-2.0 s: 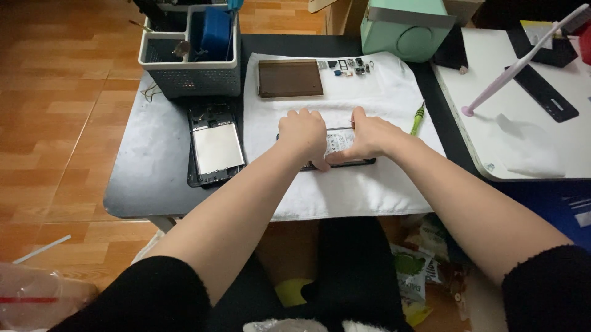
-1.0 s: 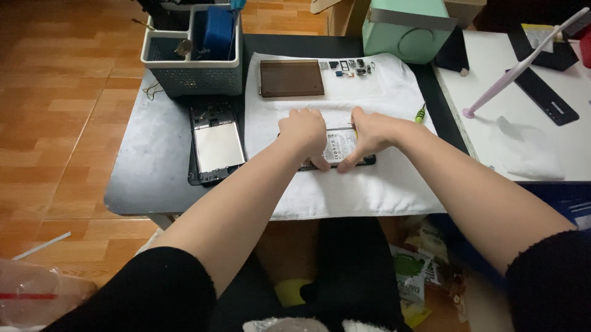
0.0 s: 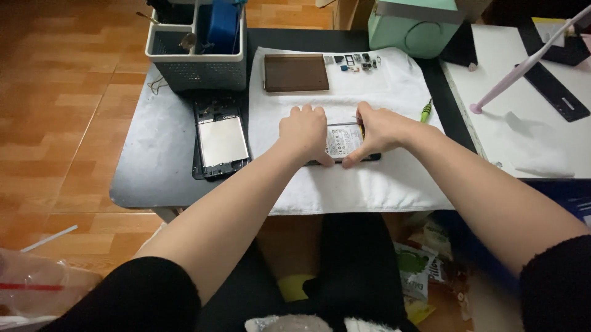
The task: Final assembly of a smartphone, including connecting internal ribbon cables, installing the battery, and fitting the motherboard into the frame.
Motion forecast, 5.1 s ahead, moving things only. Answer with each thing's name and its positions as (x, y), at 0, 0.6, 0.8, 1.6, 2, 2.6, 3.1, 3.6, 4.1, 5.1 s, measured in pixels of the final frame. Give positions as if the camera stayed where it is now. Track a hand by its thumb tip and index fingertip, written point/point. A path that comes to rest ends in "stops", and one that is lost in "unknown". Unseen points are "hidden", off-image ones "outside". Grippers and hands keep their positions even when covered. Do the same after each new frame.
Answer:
white phone battery with yellow edges: (340, 141) (340, 142) (341, 141) (344, 140) (347, 135) (341, 128) (342, 131) (342, 133) (340, 130) (337, 119)
thin metal pry tool: (356, 117) (355, 116) (356, 113) (364, 113) (368, 114) (370, 116) (366, 117) (363, 117) (365, 115) (371, 113)
left hand: (330, 163)/(315, 126) (329, 163)/(315, 126) (331, 166)/(316, 129) (338, 165)/(325, 124) (327, 131)/(323, 119) (323, 115)/(319, 118) (327, 110)/(324, 120) (321, 112)/(318, 125) (319, 115)/(314, 122) (320, 104)/(314, 112)
right hand: (342, 169)/(361, 125) (341, 170)/(361, 125) (340, 172)/(362, 125) (345, 141)/(365, 120) (346, 118)/(358, 130) (347, 109)/(353, 127) (348, 114)/(351, 132) (347, 113)/(348, 133) (351, 112)/(348, 133) (353, 111)/(362, 132)

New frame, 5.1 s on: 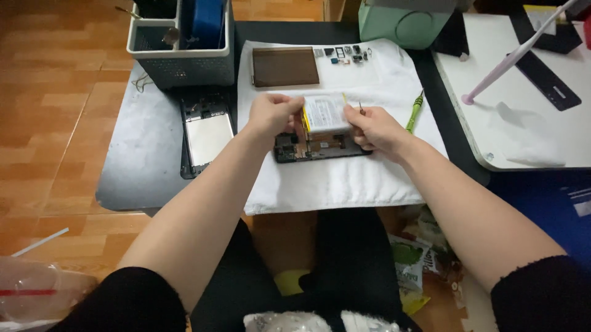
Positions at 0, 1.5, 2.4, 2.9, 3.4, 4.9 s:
white phone battery with yellow edges: (326, 113) (281, 57) (287, 57) (292, 43) (208, 137) (201, 137)
left hand: (309, 98)/(302, 107) (269, 65)/(257, 56) (273, 66)/(260, 49) (266, 30)/(260, 20) (200, 120)/(198, 109) (288, 149)/(303, 142)

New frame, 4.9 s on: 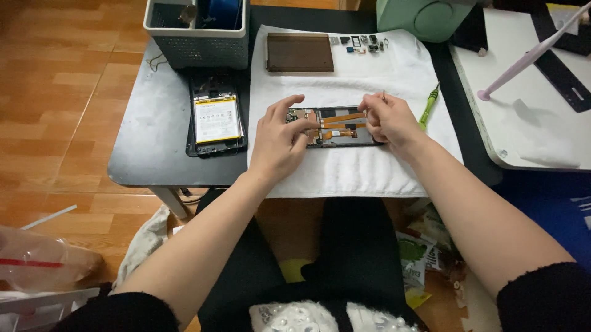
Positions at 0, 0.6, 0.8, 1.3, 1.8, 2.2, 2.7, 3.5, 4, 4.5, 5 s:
long orange ribbon cable: (343, 118) (343, 118) (343, 118) (343, 118) hidden hidden hidden (360, 97) (348, 117) stops
thin metal pry tool: (384, 96) (406, 105) (406, 104) (406, 95) (333, 119) (325, 118) (346, 100) (385, 69) (440, 85) (391, 113) (391, 109)
left hand: (300, 135)/(316, 129) (302, 136)/(312, 135) (287, 125)/(297, 108) (287, 126)/(293, 116) (308, 130)/(305, 108) (308, 130)/(305, 109) (307, 130)/(304, 110) (331, 144)/(307, 101) (350, 146)/(336, 94) (340, 128)/(335, 106) (351, 143)/(340, 106)
right hand: (365, 97)/(362, 107) (405, 81)/(388, 100) (413, 82)/(387, 102) (390, 95)/(382, 102) (323, 127)/(321, 118) (317, 130)/(316, 123) (313, 126)/(321, 125) (377, 90)/(375, 94) (380, 95)/(378, 106) (367, 126)/(385, 118) (401, 117)/(384, 112)

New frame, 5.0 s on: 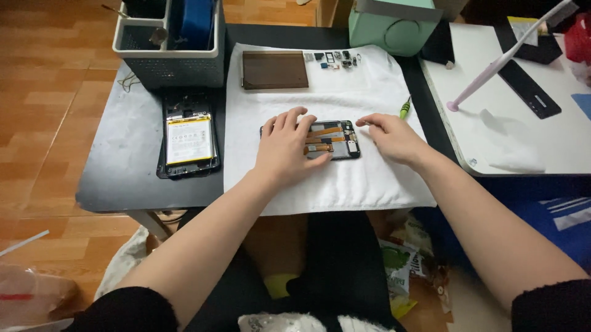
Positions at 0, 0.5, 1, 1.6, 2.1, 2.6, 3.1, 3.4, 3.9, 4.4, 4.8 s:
thin metal pry tool: (365, 122) (365, 119) (357, 119) (353, 122) (348, 125) hidden hidden hidden hidden hidden (345, 126)
left hand: (328, 157)/(315, 120) (339, 155)/(337, 133) (337, 153)/(336, 131) (338, 153)/(336, 132) (337, 153)/(339, 135) stops
right hand: (375, 130)/(359, 125) (356, 122)/(356, 121) (350, 122)/(350, 127) (346, 119)/(358, 130) (350, 125)/(352, 126) (350, 126)/(346, 118) (350, 123)/(345, 115) (345, 116)/(343, 113) (348, 124)/(345, 111) (349, 127)/(346, 112) (348, 119)/(345, 120)

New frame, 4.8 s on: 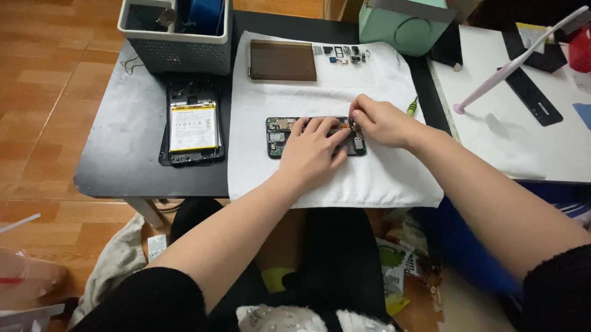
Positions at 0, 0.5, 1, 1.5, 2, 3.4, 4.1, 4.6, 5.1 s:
thin metal pry tool: (354, 123) (360, 118) (368, 120) (377, 122) (387, 124) (384, 126) (377, 130) (379, 129) (383, 127)
left hand: (346, 150)/(346, 135) (345, 150)/(346, 135) (346, 149)/(346, 134) (345, 150)/(346, 133) (341, 143)/(347, 132) (349, 124)/(351, 126) (341, 125)/(349, 116) (308, 109)/(307, 103) (301, 72)/(304, 69)
right hand: (357, 116)/(354, 117) (361, 126)/(352, 115) (352, 129)/(351, 117) (356, 127)/(351, 117) (369, 130)/(381, 110) (367, 127)/(372, 118) (362, 135)/(364, 125) (360, 132)/(364, 124) (367, 126)/(372, 121)

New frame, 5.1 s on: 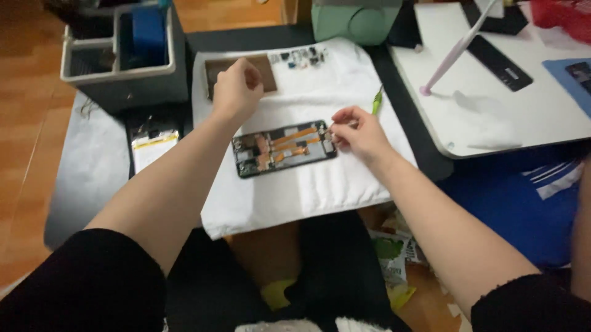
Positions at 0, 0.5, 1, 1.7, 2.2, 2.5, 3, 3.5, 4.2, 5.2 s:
black speaker module strip: (328, 143) (328, 143) (328, 143) (328, 142) (329, 135) (333, 131) (339, 129) (334, 119) (153, 118) hidden
left hand: (255, 86)/(258, 82) (259, 83)/(263, 76) (270, 126)/(272, 111) (297, 145)/(290, 126) (296, 147)/(289, 127) (294, 147)/(289, 125) (300, 147)/(305, 130) (327, 133)/(331, 124) (135, 124)/(140, 119) (200, 130)/(190, 111)
right hand: (331, 128)/(335, 121) (332, 127)/(334, 118) (350, 121)/(339, 110) (329, 162)/(329, 137) (330, 160)/(332, 140) (332, 152)/(336, 141) (335, 140)/(338, 136) (335, 132)/(336, 131) (335, 137)/(330, 135) (332, 142)/(325, 133)

